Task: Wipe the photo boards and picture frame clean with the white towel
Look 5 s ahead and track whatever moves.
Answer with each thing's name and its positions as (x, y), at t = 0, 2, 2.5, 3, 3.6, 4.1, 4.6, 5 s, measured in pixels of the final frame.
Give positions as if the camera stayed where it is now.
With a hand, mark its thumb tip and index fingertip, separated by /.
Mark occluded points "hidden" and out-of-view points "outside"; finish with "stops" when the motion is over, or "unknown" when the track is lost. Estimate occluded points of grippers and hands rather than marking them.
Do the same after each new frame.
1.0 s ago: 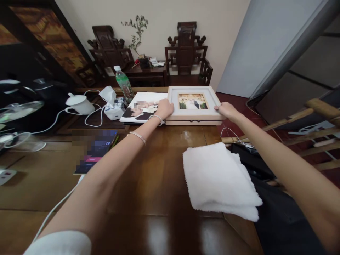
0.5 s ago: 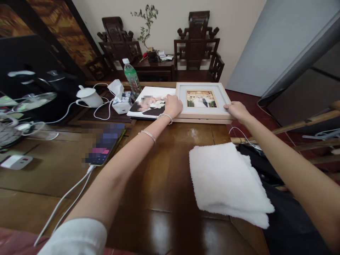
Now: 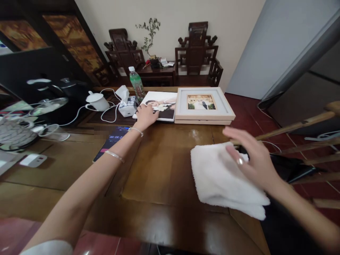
white wedding couple photo board: (158, 106) (154, 105) (149, 119) (178, 172) (177, 163) (179, 163) (175, 161) (176, 158)
white towel: (226, 177) hidden hidden hidden (214, 161) (214, 161) (215, 160) (208, 144)
left hand: (160, 112)/(154, 108) (140, 110)/(139, 107) (107, 117)/(116, 115) (143, 144)/(149, 146) (148, 139)/(152, 143) (158, 155)/(155, 140) (158, 171)/(157, 150) (158, 166)/(159, 149)

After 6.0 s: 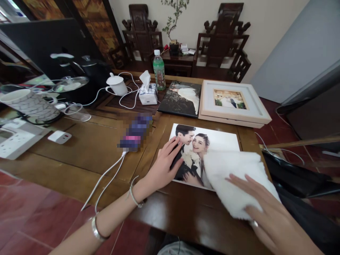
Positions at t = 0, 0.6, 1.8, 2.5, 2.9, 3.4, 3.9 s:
white towel: (239, 179) (228, 131) (231, 133) (242, 202) (230, 138) (236, 168) (234, 176)
right hand: (252, 211)/(245, 216) (239, 142)/(228, 140) (231, 141)/(224, 138) (258, 241)/(245, 245) (233, 149)/(224, 145) (239, 194)/(224, 191) (245, 202)/(226, 195)

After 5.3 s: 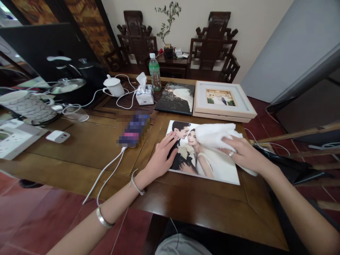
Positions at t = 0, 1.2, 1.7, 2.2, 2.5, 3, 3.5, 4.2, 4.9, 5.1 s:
white towel: (218, 137) (221, 137) (219, 147) (221, 163) (214, 126) (216, 153) (210, 144) (209, 156) (208, 131) (201, 136)
right hand: (221, 148)/(216, 147) (231, 156)/(209, 147) (224, 161)/(204, 157) (231, 188)/(205, 184) (221, 137)/(202, 133) (219, 176)/(199, 172) (214, 164)/(193, 158) (206, 176)/(190, 172) (206, 145)/(190, 138) (191, 148)/(179, 142)

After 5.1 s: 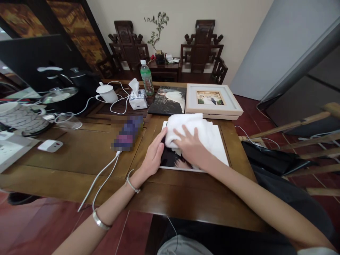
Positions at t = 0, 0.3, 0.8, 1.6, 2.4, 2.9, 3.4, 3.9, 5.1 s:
white towel: (192, 135) (190, 165) (211, 130) (221, 129) (213, 126) (220, 148) (222, 150) (216, 130) (213, 128)
left hand: (163, 143)/(168, 129) (166, 144)/(170, 130) (173, 148)/(177, 135) (174, 148)/(177, 136) (174, 148)/(177, 135) (173, 147)/(176, 134) (174, 146)/(176, 133) (173, 142)/(175, 132) (174, 147)/(176, 134)
right hand: (183, 146)/(172, 142) (189, 187)/(178, 189) (209, 144)/(195, 139) (226, 145)/(209, 137) (223, 137)/(205, 133) (225, 169)/(207, 167) (238, 172)/(217, 168) (223, 146)/(206, 139) (223, 139)/(207, 134)

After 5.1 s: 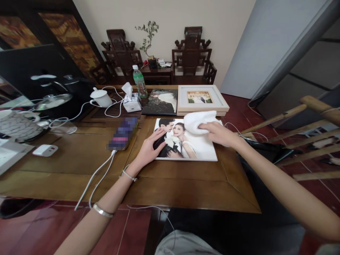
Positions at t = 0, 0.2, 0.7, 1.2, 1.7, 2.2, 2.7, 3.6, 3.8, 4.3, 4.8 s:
white towel: (201, 123) (209, 137) (201, 121) (209, 145) (192, 126) (193, 133) (188, 140) (189, 164) (187, 144) (173, 136) (196, 141)
right hand: (211, 133)/(196, 129) (219, 152)/(203, 149) (210, 130)/(195, 127) (220, 164)/(201, 161) (202, 136)/(186, 134) (201, 148)/(184, 146) (193, 152)/(177, 151) (189, 182)/(175, 181) (189, 160)/(173, 158) (168, 152)/(160, 150) (199, 156)/(184, 155)

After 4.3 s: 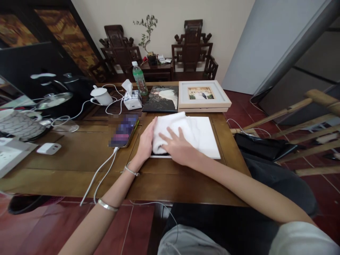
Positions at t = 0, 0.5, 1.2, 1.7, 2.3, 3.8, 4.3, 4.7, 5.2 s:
white towel: (175, 133) (198, 137) (186, 114) (211, 149) (197, 114) (203, 140) (195, 134) (190, 113) (201, 156)
left hand: (152, 129)/(158, 118) (168, 137)/(170, 126) stops
right hand: (171, 149)/(162, 147) (201, 153)/(186, 151) (189, 124)/(176, 122) (221, 168)/(204, 169) (205, 119)/(192, 117) (210, 159)/(191, 158) (204, 148)/(186, 148) (194, 121)/(181, 122) (209, 173)/(189, 174)

